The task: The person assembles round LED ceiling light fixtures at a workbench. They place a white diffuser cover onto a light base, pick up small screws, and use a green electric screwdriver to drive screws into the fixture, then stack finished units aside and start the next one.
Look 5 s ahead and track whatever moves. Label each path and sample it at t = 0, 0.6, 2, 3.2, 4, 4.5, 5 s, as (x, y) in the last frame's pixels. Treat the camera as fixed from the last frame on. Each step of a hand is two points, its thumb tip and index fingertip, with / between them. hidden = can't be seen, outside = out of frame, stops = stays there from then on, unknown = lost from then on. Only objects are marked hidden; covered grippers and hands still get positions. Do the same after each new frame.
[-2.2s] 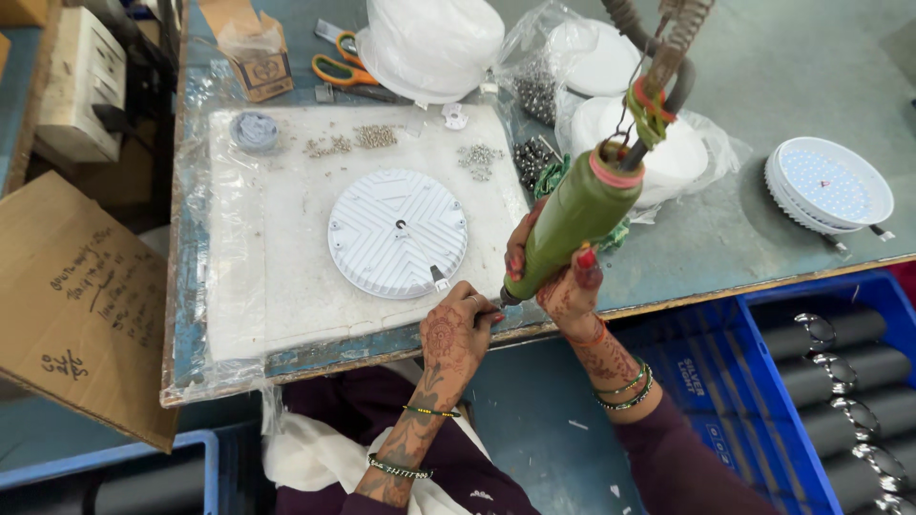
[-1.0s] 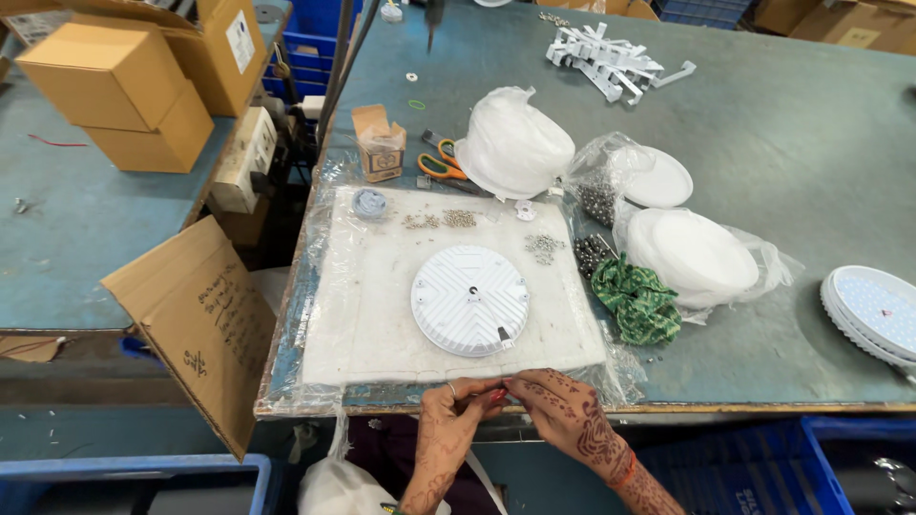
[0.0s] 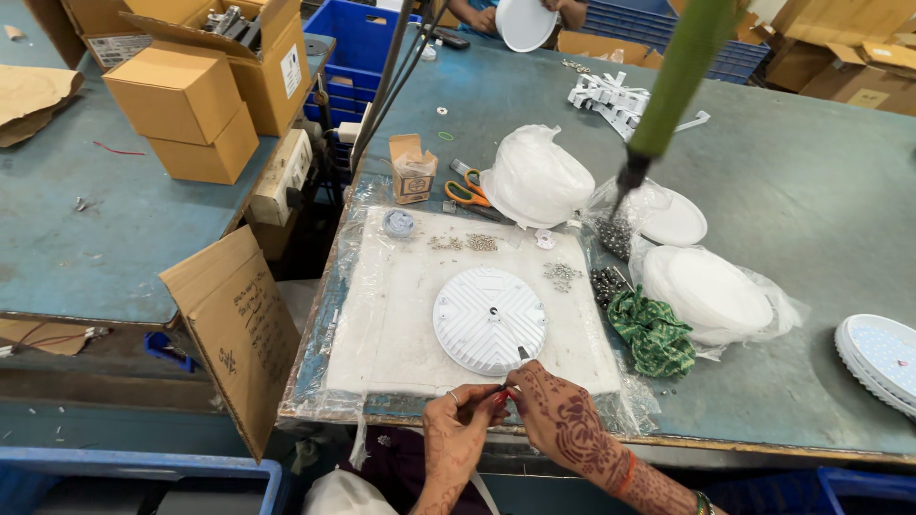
small black cable clip: (504, 388) (493, 391) (504, 402) (504, 438) (503, 446) (510, 443) (480, 388)
left hand: (496, 396)/(500, 388) (483, 398)/(485, 395) (488, 406)/(495, 402) (485, 455)/(490, 442) (482, 477)/(490, 453) (483, 470)/(487, 452) (483, 415)/(478, 421)
right hand: (520, 402)/(512, 379) (504, 412)/(499, 374) (515, 392)/(501, 395) (516, 443)/(518, 444) (513, 446)/(503, 451) (523, 449)/(520, 445) (507, 422)/(511, 415)

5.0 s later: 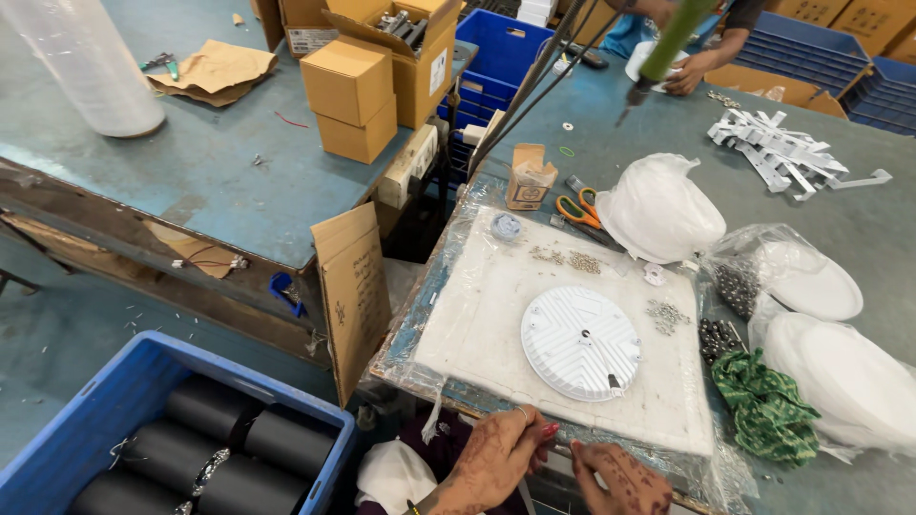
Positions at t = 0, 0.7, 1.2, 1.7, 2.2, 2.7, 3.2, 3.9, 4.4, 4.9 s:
small black cable clip: (552, 408) (528, 331) (526, 329) (538, 344) (557, 368) (568, 381) (582, 396) (617, 326) (581, 341) (586, 342)
left hand: (552, 435)/(546, 440) (521, 334)/(520, 329) (522, 335)/(520, 331) (528, 351)/(532, 343) (544, 382)/(550, 370) (549, 394)/(559, 378) (557, 406)/(570, 391) (590, 380)/(609, 359) (562, 401)/(589, 384) (563, 403)/(590, 384)
right hand: (573, 451)/(579, 445) (617, 283)/(609, 273) (576, 266)/(576, 264) (574, 354)/(563, 344) (574, 380)/(571, 370) (577, 394)/(576, 380) (590, 402)/(589, 387) (624, 336)/(620, 321) (603, 355)/(587, 338) (607, 363)/(590, 343)

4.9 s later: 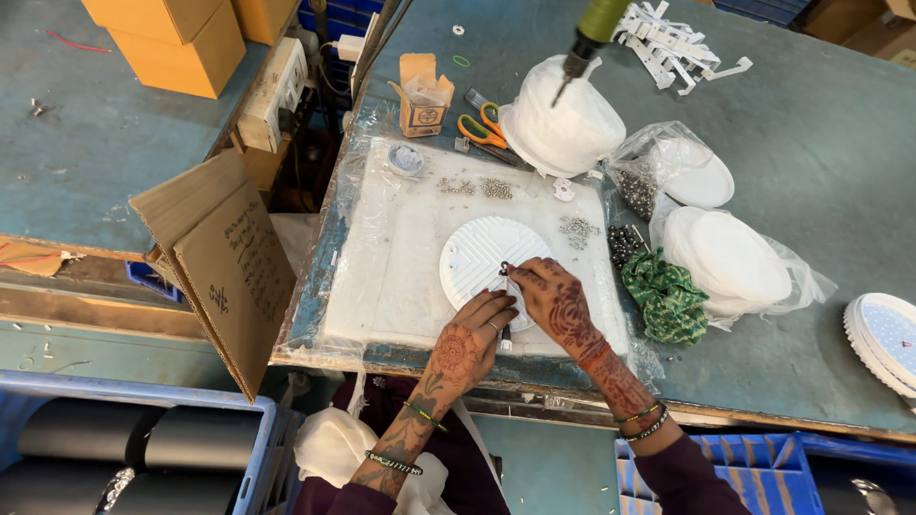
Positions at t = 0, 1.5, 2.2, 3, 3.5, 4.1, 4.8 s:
green electric screwdriver: (598, 21) (598, 21) outside (600, 182) (596, 190) (583, 191) (594, 185)
left hand: (491, 333)/(514, 310) (498, 273)/(501, 265) (490, 275)/(499, 268) (502, 284)/(500, 270) stops
right hand: (528, 284)/(509, 267) (523, 277)/(518, 270) outside (615, 198)/(578, 173) (606, 207)/(568, 180) (596, 209)/(557, 184) (607, 206)/(567, 177)

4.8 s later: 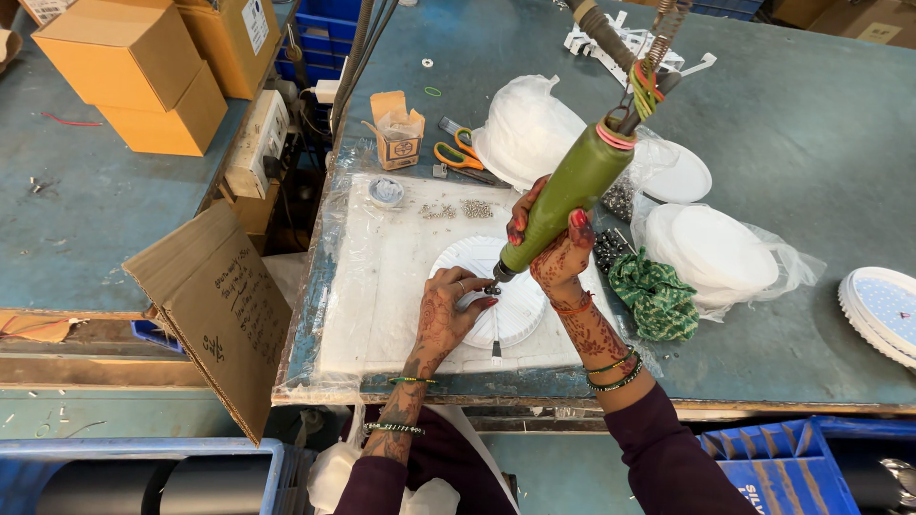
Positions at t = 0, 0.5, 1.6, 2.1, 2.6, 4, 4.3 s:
green electric screwdriver: (567, 195) (560, 202) (561, 201) (566, 201) (568, 184) hidden outside
left hand: (493, 304)/(490, 283) (494, 305)/(490, 284) (495, 311)/(497, 283) (494, 319)/(493, 280) (487, 308)/(483, 272) (500, 327)/(478, 282) (491, 377)/(466, 292)
right hand: (578, 215)/(538, 191) (570, 218)/(531, 195) (573, 221)/(537, 200) (580, 239)/(541, 209) (572, 192)/(535, 176) (518, 278)/(522, 257) (515, 274)/(522, 255)

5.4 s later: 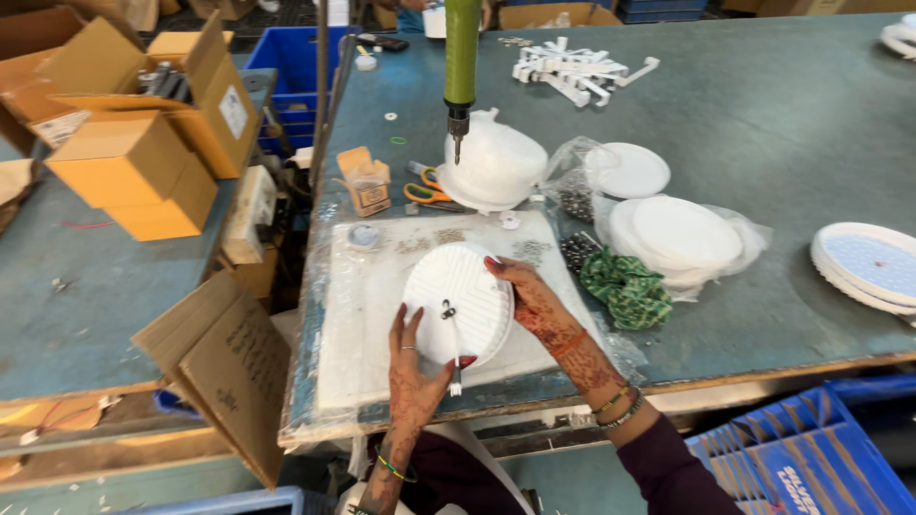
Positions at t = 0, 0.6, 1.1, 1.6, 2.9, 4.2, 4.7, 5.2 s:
round white LED light base: (458, 306) (460, 319) (482, 334) (480, 335) stops
round white diffuser cover: (684, 232) (684, 232) (688, 236) (677, 244) (530, 295) (473, 316) (471, 328) (473, 329)
left hand: (456, 362)/(420, 306) (420, 356)/(428, 342) (433, 341)/(426, 321) (432, 348)/(415, 321) (434, 349)/(406, 317) (448, 354)/(415, 303) (442, 383)/(430, 320) (453, 352)/(423, 319)
right hand: (493, 267)/(474, 267) (495, 357)/(485, 346) (667, 258)/(666, 249) (732, 269)/(759, 241) (588, 302)/(580, 279) (527, 337)/(523, 295) (527, 364)/(529, 304) (522, 342)/(525, 306)

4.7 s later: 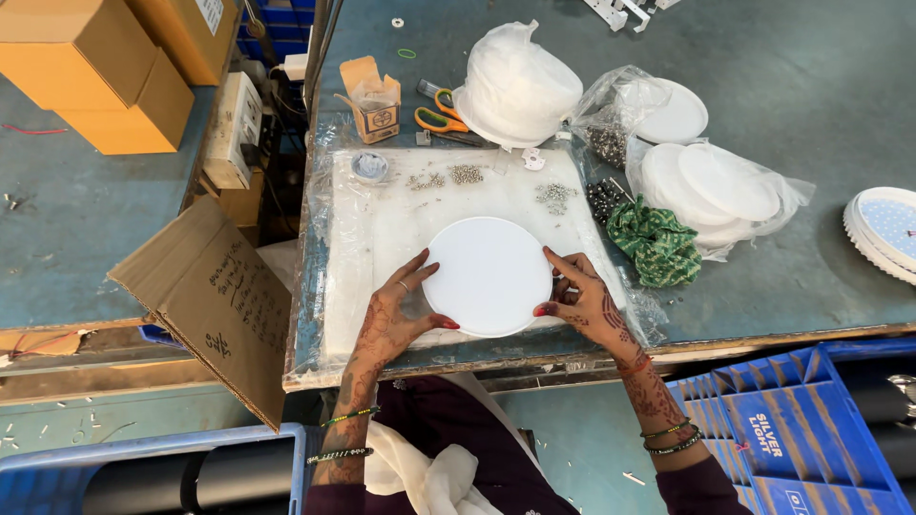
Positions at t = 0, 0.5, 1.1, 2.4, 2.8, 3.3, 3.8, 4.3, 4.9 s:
round white LED light base: (487, 282) (487, 280) (492, 264) (502, 328) (512, 311) (500, 331) stops
round white diffuser cover: (487, 276) (487, 277) (488, 286) (507, 376) (522, 337) (517, 383) stops
left hand: (450, 329)/(438, 264) (460, 297)/(429, 261) (456, 293)/(422, 260) (509, 367)/(509, 331) (507, 341)/(522, 296) (495, 370)/(510, 336) (489, 367)/(511, 335) (498, 372)/(513, 336) (500, 376)/(510, 335)
right hand: (536, 313)/(543, 252) (535, 292)/(538, 254) (524, 291)/(543, 242) (544, 344)/(550, 313) (537, 338)/(548, 298) (512, 387)/(530, 337) (519, 382)/(531, 338) (525, 376)/(533, 337) (526, 374)/(530, 337)

